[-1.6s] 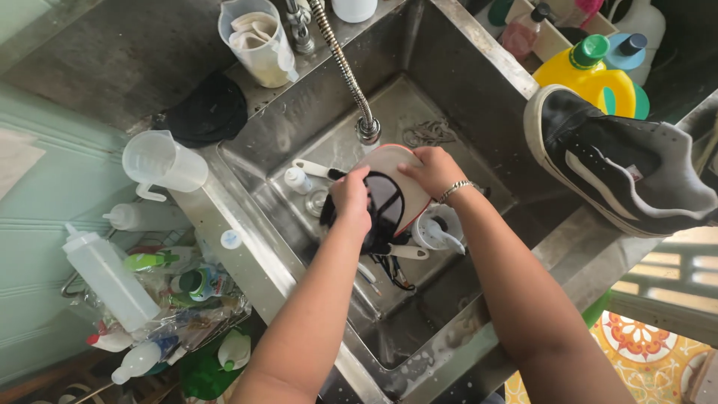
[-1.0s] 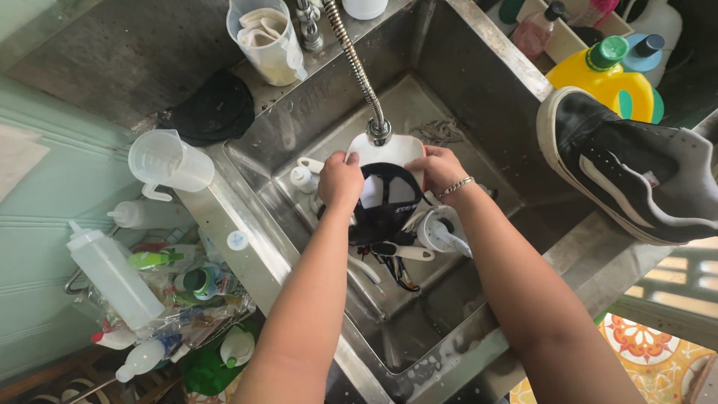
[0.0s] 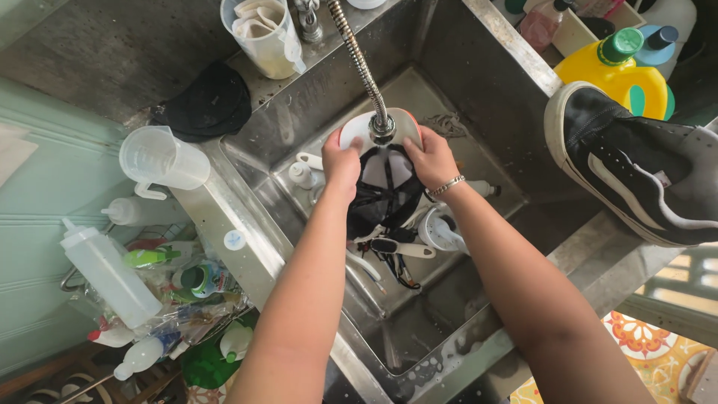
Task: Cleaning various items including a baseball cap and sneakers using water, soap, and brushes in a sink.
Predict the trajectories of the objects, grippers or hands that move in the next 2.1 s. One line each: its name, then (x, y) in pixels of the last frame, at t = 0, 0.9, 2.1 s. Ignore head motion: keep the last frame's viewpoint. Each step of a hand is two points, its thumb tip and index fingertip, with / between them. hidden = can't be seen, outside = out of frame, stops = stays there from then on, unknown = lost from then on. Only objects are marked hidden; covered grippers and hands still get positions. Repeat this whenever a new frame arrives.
black and white baseball cap: (383, 174) (408, 135) (364, 161)
left hand: (360, 137)/(357, 126) (372, 150)/(360, 152) (322, 137)/(325, 139)
right hand: (404, 143)/(403, 131) (448, 116)/(445, 109) (401, 161)/(400, 163)

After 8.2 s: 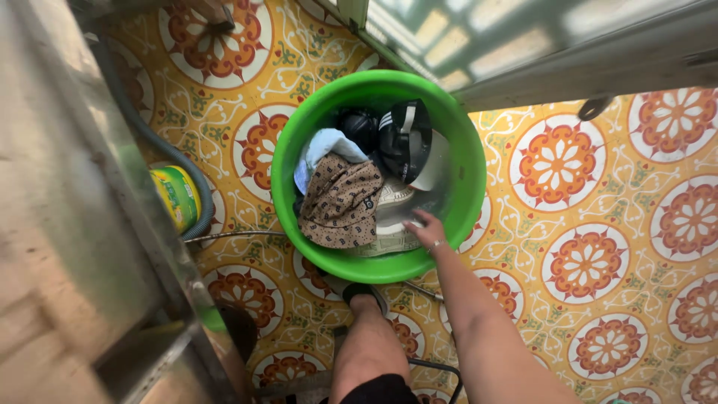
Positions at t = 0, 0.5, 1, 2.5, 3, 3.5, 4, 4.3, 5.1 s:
right hand: (405, 224)/(419, 212) (426, 270)/(441, 249) (462, 298)/(487, 282) outside outside outside outside outside outside

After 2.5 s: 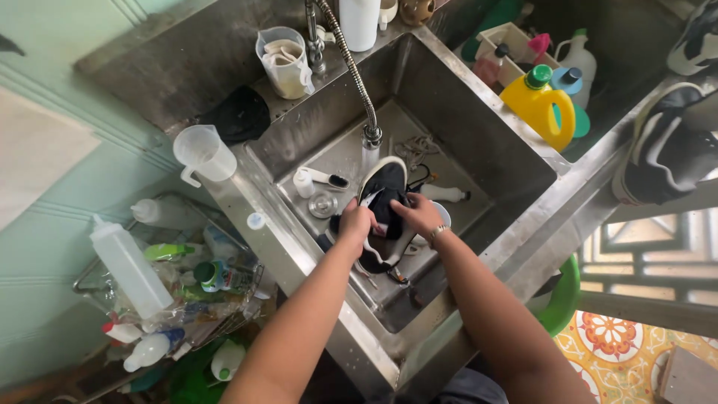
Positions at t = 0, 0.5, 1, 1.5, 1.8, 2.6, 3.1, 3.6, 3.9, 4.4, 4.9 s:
black sneaker with white stripe: (380, 211) (363, 150) (366, 121) (367, 113) (367, 134) (376, 143) (379, 138) hidden hidden hidden (366, 125)
black sneaker with white stripe: (666, 146) (666, 146) (666, 146) (666, 146) (666, 146) (641, 126) (509, 172) (377, 149) (385, 150) (398, 149) (400, 185)
left hand: (370, 219)/(369, 205) (345, 157)/(343, 141) (347, 123)/(345, 116) (349, 113)/(346, 108) (349, 120)/(350, 117) (362, 117)/(364, 112) (369, 106)/(374, 110) (368, 132)/(364, 131) (367, 131)/(366, 133) (379, 133)/(382, 129) (368, 185)/(376, 153)
right hand: (396, 199)/(411, 191) (368, 147)/(374, 138) (375, 123)/(378, 117) (376, 114)/(385, 108) (375, 126)/(376, 128) (593, 156)/(622, 142) (474, 191)/(485, 166) (374, 173)/(361, 159) (400, 126)/(406, 123) (424, 105)/(392, 131) (394, 167)/(394, 166)

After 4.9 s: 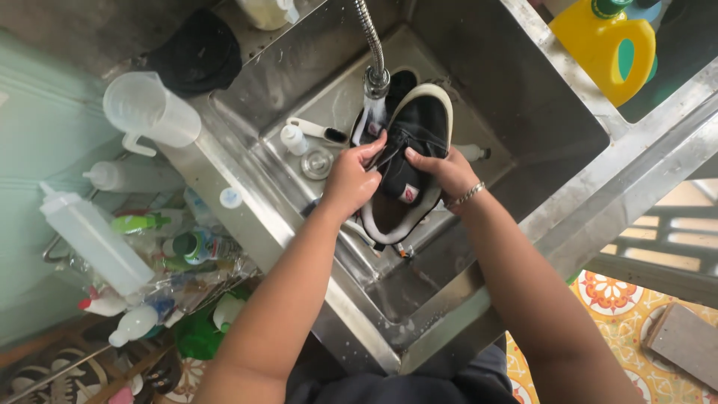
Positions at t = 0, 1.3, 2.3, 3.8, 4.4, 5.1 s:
black sneaker with white stripe: (409, 165) (448, 68) (477, 66) (440, 87) (427, 83) (463, 53)
flexible metal faucet hose: (368, 28) (358, 17) (395, 11) (394, 7) (387, 8) (375, 9)
left hand: (376, 174)/(387, 132) (381, 67)/(373, 52) (410, 67)/(405, 41) (404, 77)/(406, 37) (398, 77)/(399, 41) (387, 76)/(390, 44)
right hand: (410, 153)/(409, 148) (445, 62)/(482, 53) (467, 72)/(502, 72) (445, 79)/(430, 87) (432, 75)/(414, 86) (470, 52)/(478, 55)

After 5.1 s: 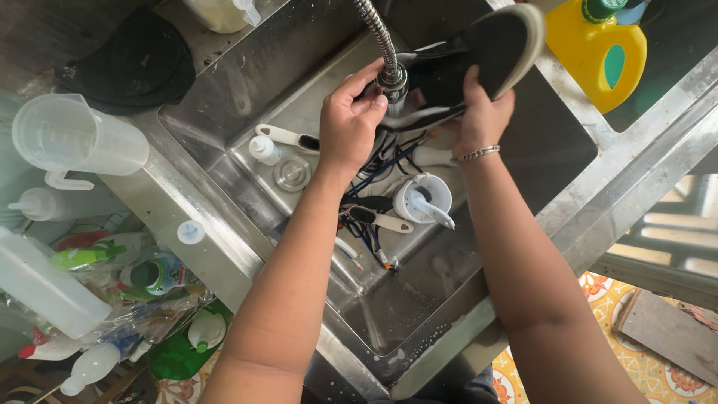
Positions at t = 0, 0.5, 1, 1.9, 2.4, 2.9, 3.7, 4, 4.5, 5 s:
black sneaker with white stripe: (466, 67) (498, 66) (473, 76) (456, 96) (471, 95) (483, 109) (362, 225) (358, 251) (329, 253) (336, 265)
flexible metal faucet hose: (377, 27) (377, 35) (354, 36) (341, 40) stops
left hand: (384, 97)/(387, 59) (381, 100)/(383, 66) (372, 94)/(366, 73) (353, 68)/(349, 41) outside (353, 135)/(332, 93) (367, 311)/(305, 263) (341, 308)/(280, 280) (327, 309)/(259, 283) (344, 306)/(270, 280)
right hand: (474, 66)/(480, 68) (505, 68)/(544, 58) (476, 82)/(503, 61) (491, 119)/(516, 121) (464, 104)/(526, 94) (492, 98)/(542, 63) (382, 178)/(349, 171) (342, 208)/(329, 194) (396, 218)/(390, 202) (432, 198)/(429, 196)

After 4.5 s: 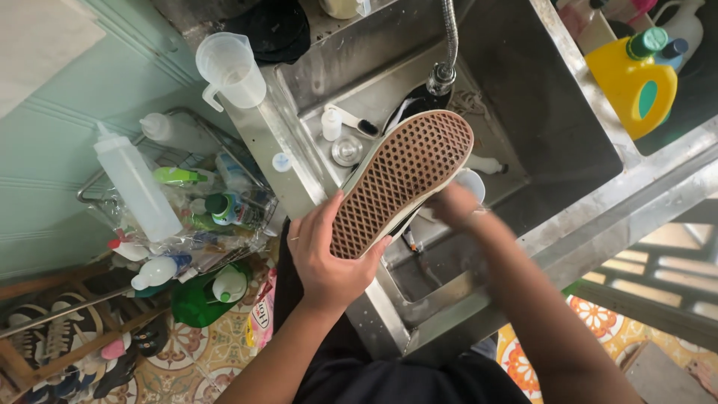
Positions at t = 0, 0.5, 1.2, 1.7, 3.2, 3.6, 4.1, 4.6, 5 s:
black sneaker with white stripe: (398, 183) (394, 203) (397, 217) (405, 267) (400, 271) (402, 272) (399, 272) (404, 275) (394, 275)
white scrub brush with curved handle: hidden hidden (478, 194) (445, 293) (479, 271) (439, 282) (457, 268) (408, 301) (432, 281)
left hand: (382, 236)/(341, 193) (391, 243)/(340, 202) (390, 259)/(340, 217) (401, 303)/(362, 258) (393, 317)/(367, 272) (393, 316)/(367, 271) (392, 317)/(367, 272) (391, 318)/(368, 269) (388, 312)/(364, 269)
right hand: (428, 202)/(423, 189) (463, 190)/(460, 190) (496, 204)/(484, 198) (447, 290)/(440, 257) (459, 275)/(455, 265) (435, 290)/(425, 264) (439, 270)/(432, 246) (425, 297)/(404, 267) (422, 282)/(411, 255)

